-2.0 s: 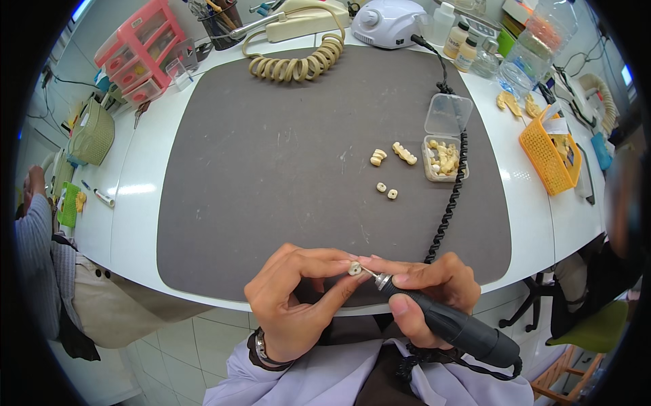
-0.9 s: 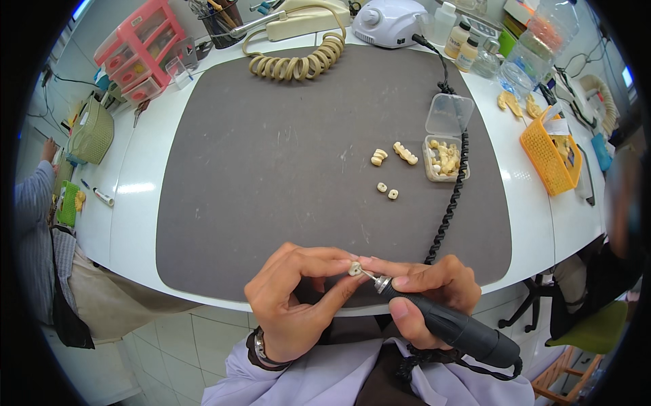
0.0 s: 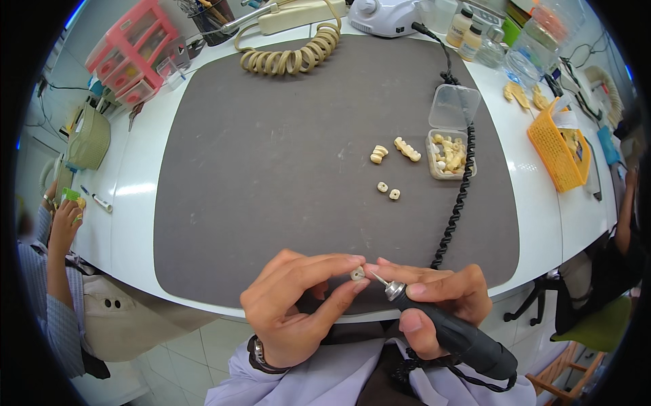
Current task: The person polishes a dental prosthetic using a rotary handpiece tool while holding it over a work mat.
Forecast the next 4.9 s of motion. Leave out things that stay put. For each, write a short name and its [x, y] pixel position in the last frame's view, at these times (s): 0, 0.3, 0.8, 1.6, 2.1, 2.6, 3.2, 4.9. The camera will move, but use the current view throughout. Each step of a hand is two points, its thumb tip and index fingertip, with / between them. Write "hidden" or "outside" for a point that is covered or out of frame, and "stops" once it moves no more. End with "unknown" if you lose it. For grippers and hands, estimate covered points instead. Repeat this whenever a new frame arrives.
left hand: [359, 279]/[350, 258] [353, 273]/[352, 250] [354, 275]/[355, 249] [355, 280]/[358, 249] [359, 276]/[365, 243] stops

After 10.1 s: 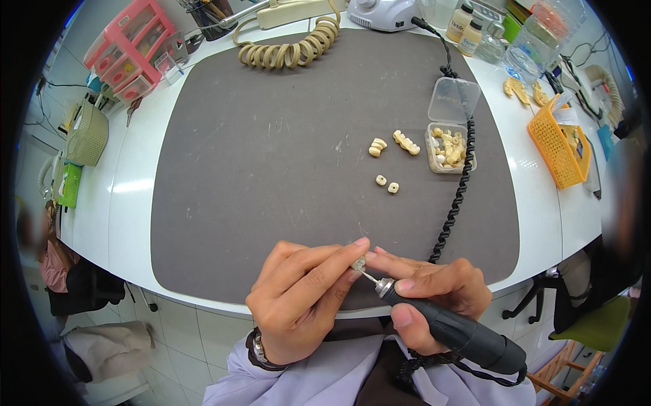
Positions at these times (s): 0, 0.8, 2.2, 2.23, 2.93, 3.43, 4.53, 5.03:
small ivory dental crown: hidden [358, 264] [357, 262] [357, 262] [361, 279] [359, 274] stops
right hand: [386, 309]/[401, 286] [385, 308]/[400, 285] [392, 303]/[408, 278] [392, 303]/[409, 277] [397, 323]/[416, 292] [396, 315]/[408, 291] [390, 313]/[406, 290] [391, 310]/[407, 290]

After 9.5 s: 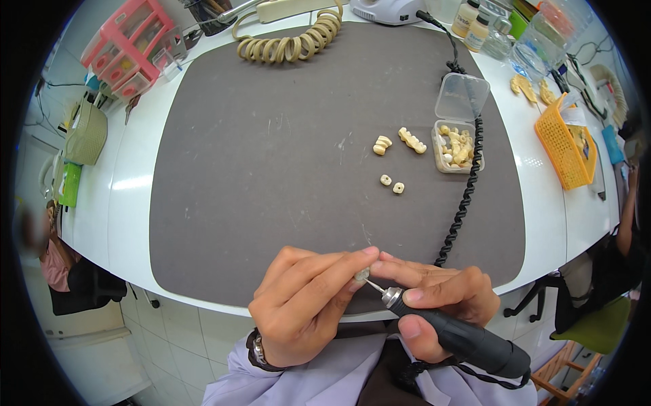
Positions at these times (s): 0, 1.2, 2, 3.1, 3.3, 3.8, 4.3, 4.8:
right hand: [395, 317]/[411, 294] [388, 316]/[407, 289] [387, 325]/[415, 289] [396, 313]/[414, 285] [398, 314]/[415, 284] [400, 316]/[423, 284] [397, 317]/[421, 286] [396, 313]/[411, 286]

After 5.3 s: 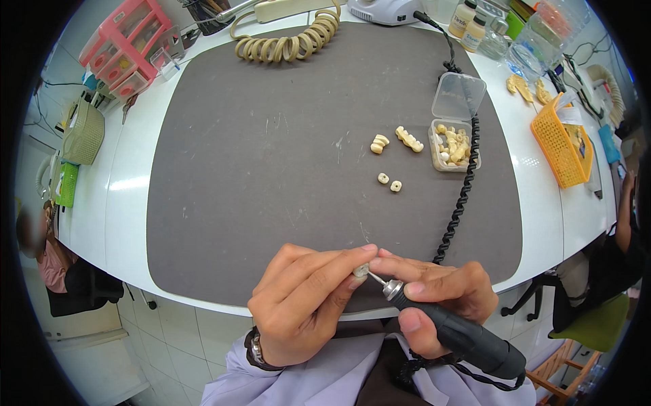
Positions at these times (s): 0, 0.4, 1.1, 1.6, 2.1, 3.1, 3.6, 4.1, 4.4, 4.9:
left hand: [355, 274]/[366, 245] [354, 274]/[366, 245] [357, 279]/[362, 248] [360, 279]/[355, 258] [356, 278]/[351, 259] stops

